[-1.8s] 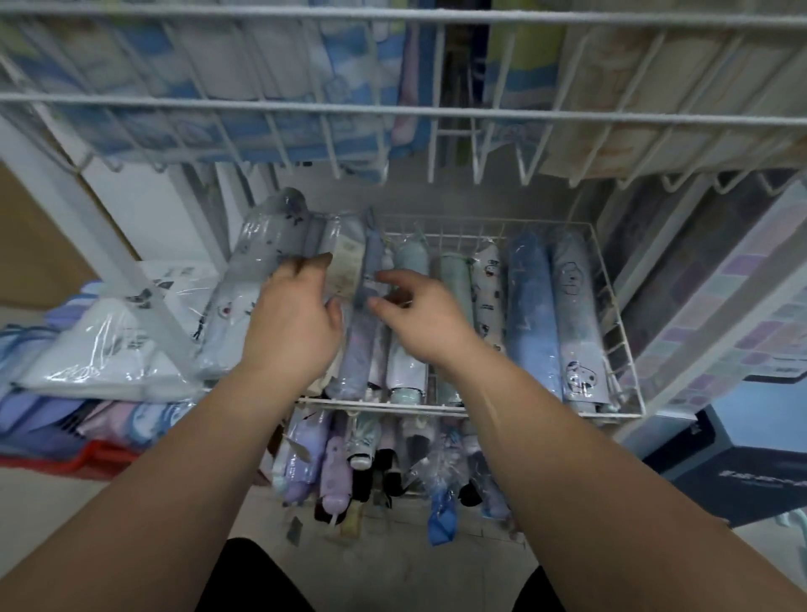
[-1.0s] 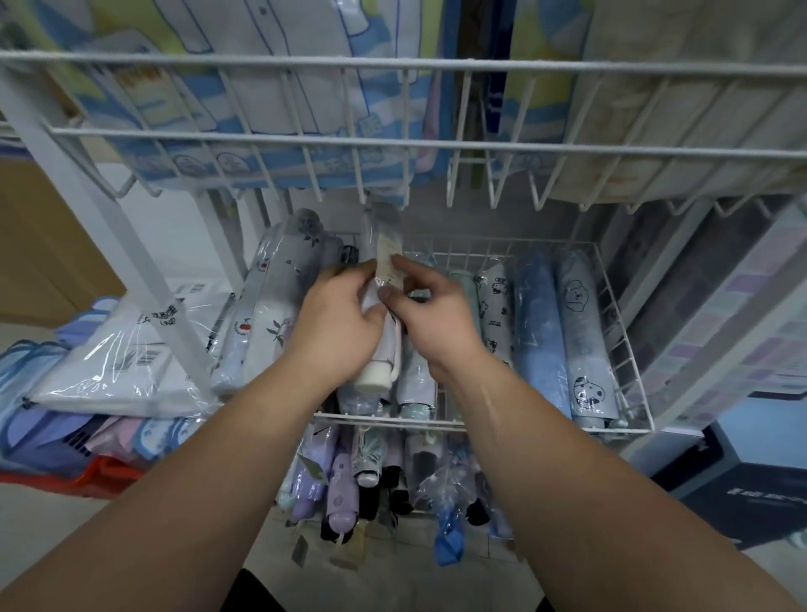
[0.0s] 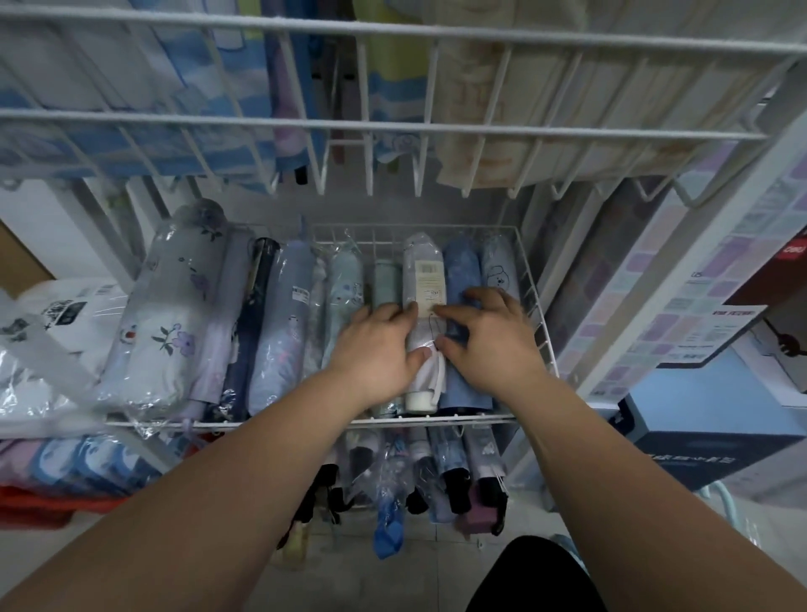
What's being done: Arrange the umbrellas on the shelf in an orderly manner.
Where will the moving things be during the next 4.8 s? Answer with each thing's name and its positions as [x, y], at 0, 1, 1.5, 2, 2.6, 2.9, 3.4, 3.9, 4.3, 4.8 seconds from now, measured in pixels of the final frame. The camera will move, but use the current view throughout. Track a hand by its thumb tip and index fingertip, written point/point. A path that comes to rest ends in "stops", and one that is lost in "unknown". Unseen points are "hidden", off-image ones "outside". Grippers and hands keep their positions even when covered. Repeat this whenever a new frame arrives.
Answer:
white folding umbrella with paper tag: [425, 323] [404, 310] stops
white floral folding umbrella: [174, 315] [197, 296] [376, 330] [357, 324] stops
pale blue folding umbrella with red print: [126, 331] [126, 331] [126, 331] [126, 331] [139, 283] [158, 274] [330, 309] [331, 305] [315, 316] [315, 316]
lavender folding umbrella: [222, 322] [222, 322] [222, 322] [222, 322] [222, 322] [222, 322] [222, 322] [222, 322] [208, 288] [214, 296]
left hand: [427, 346]/[412, 300] [226, 299]/[208, 244] [385, 346]/[386, 315] [294, 329]/[296, 297] [166, 321]/[141, 291] [178, 313]/[156, 256] [349, 325]/[339, 285] [345, 337]/[332, 292] [234, 325]/[210, 277] [226, 329]/[221, 275]
right hand: [437, 339]/[436, 304] [248, 289]/[239, 250] [380, 329]/[369, 303] [371, 332]/[362, 305] [228, 352]/[228, 297] [252, 313]/[253, 279] [365, 324]/[370, 290] [355, 340]/[362, 296] [296, 338]/[302, 292] [283, 356]/[298, 302]

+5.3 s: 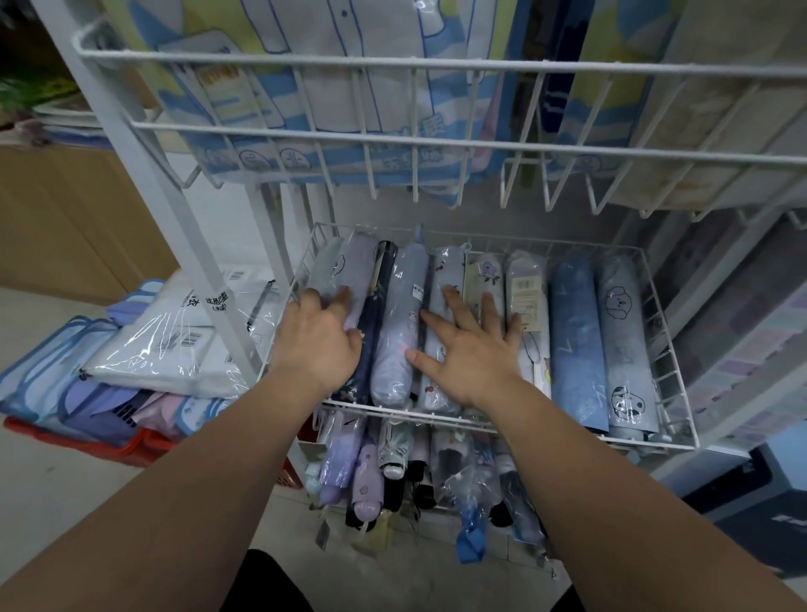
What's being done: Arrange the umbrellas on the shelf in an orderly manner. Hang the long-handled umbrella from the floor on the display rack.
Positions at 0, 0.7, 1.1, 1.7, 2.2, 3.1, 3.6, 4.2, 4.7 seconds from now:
left hand: [353, 326]/[346, 286] [516, 359]/[505, 319] [754, 570]/[744, 505] outside outside unknown
right hand: [408, 347]/[424, 304] [547, 367]/[560, 332] outside outside outside unknown

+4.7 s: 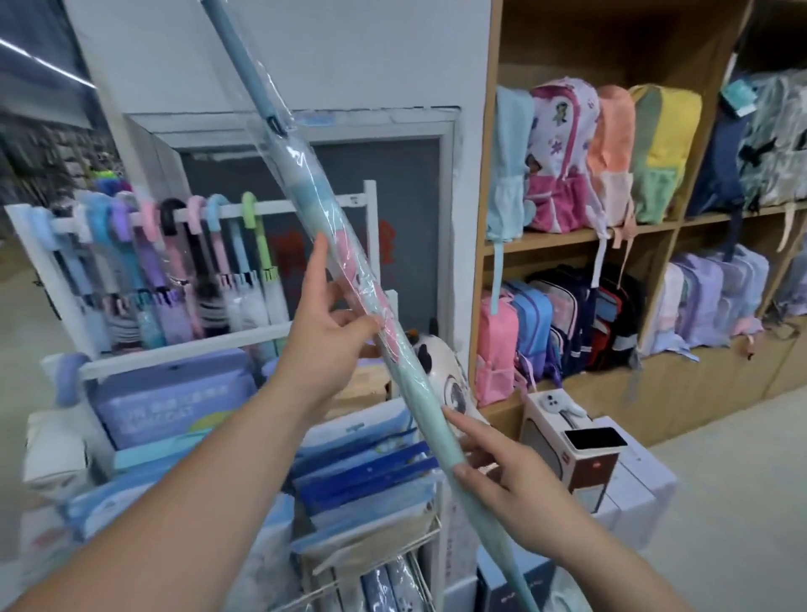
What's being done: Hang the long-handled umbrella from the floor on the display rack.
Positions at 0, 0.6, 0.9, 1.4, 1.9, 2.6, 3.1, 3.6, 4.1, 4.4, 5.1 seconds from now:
long blue-handled umbrella with pink print: [368, 303] [356, 114] [315, 53] outside outside [242, 10] [242, 57] [261, 122] [277, 145] [277, 155] [278, 187]
left hand: [379, 319]/[327, 233] [377, 232]/[358, 174] [361, 232]/[336, 166] [281, 177]/[261, 103] [269, 91]/[248, 1] [279, 167]/[252, 96] [263, 122]/[239, 74] [286, 181]/[262, 134] [272, 154]/[261, 125] [278, 167]/[266, 134] [271, 164]/[264, 140]
right hand: [456, 464]/[443, 408] [389, 246]/[397, 190] [347, 206]/[351, 147] [280, 153]/[266, 84] [275, 69]/outside [274, 154]/[273, 90] [276, 187]/[272, 124] [279, 167]/[275, 138] [282, 199]/[269, 180] [281, 167]/[282, 156] [278, 186]/[274, 172]

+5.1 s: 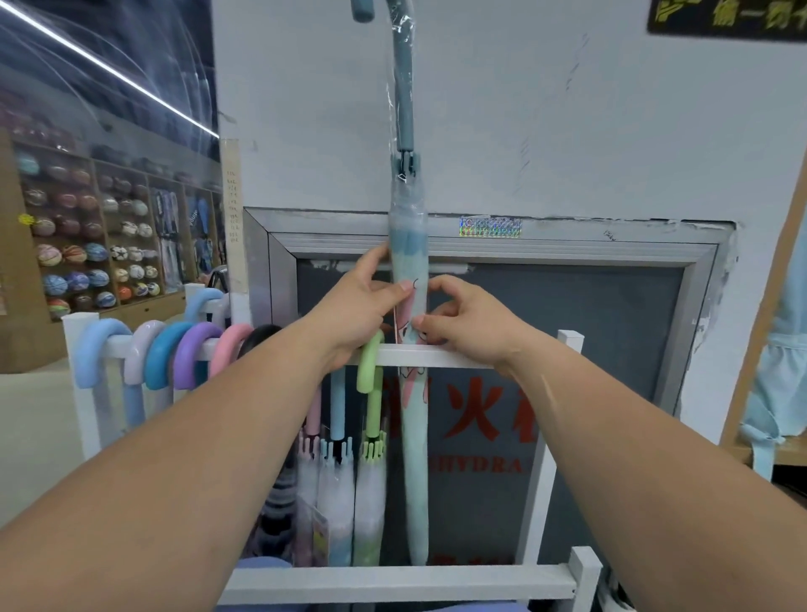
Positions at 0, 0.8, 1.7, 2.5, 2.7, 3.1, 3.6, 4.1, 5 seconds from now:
long blue-handled umbrella with pink print: [411, 315] [423, 384] [436, 442] [407, 497] [402, 509] [404, 515] [410, 519] [410, 519] hidden
left hand: [410, 285]/[407, 248] [411, 293]/[414, 272] [426, 200]/[405, 169] [439, 365]/[428, 330] [436, 393]/[422, 348] [393, 390]/[379, 310] [384, 389]/[367, 306] [464, 555]/[440, 472] unknown
right hand: [412, 318]/[411, 296] [418, 323]/[419, 311] [418, 329]/[420, 315] [435, 318]/[429, 306] [425, 353]/[420, 331] [405, 358]/[397, 323] [412, 356]/[408, 315] [568, 550]/[560, 478] unknown

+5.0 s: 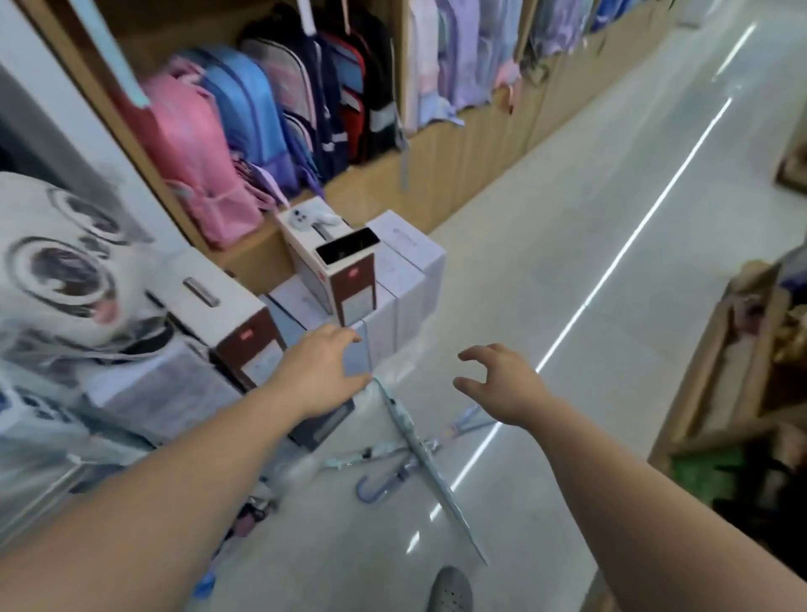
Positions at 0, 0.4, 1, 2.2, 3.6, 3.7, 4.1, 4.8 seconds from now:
long mint umbrella with yellow cartoon print: [422, 454] [422, 454] [422, 454] [467, 404] [350, 2] outside outside hidden
left hand: [373, 373]/[359, 333] [429, 402]/[420, 380] [424, 448]/[417, 432] [454, 411]/[464, 393] [364, 85]/outside [358, 96]/outside [203, 116]/outside unknown
right hand: [456, 379]/[460, 356] [485, 405]/[487, 395] [454, 454]/[455, 446] [477, 429]/[473, 409] [428, 256]/[417, 181] [415, 230]/[401, 149] [240, 128]/outside unknown

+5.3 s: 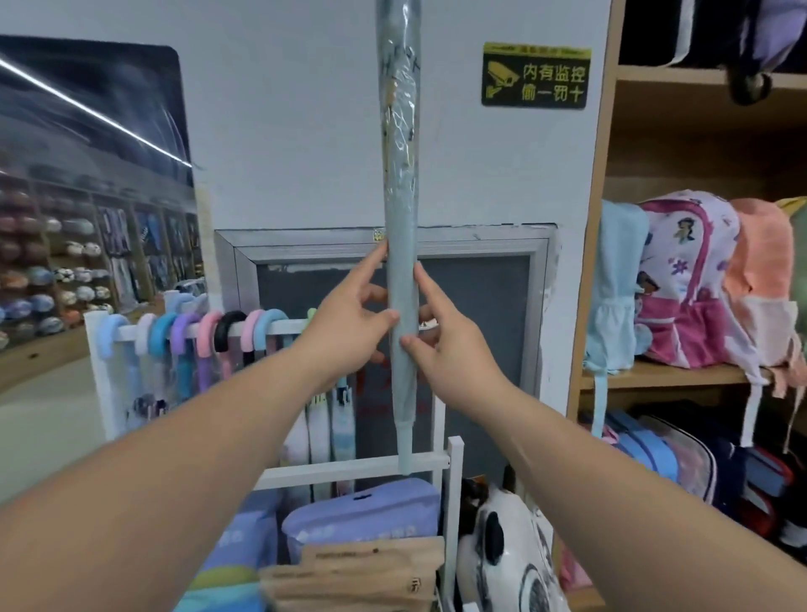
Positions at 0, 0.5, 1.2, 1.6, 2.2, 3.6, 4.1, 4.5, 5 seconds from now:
long mint umbrella with yellow cartoon print: [401, 126] [406, 54] [367, 64] [371, 117] [359, 194] [374, 306] [369, 341] [381, 362] [375, 389]
left hand: [398, 310]/[392, 231] [394, 205]/[391, 133] [367, 222]/[362, 161] [372, 235]/[368, 207] [365, 249]/[349, 197] [370, 259]/[364, 221] [375, 288]/[366, 242] [371, 247]/[348, 211] [382, 256]/[371, 233]
right hand: [406, 335]/[416, 258] [399, 217]/[410, 146] [375, 232]/[378, 173] [375, 271]/[379, 216] [368, 265]/[378, 224] [374, 284]/[394, 229] [372, 274]/[375, 248] [364, 304]/[367, 286] [370, 301]/[371, 284]

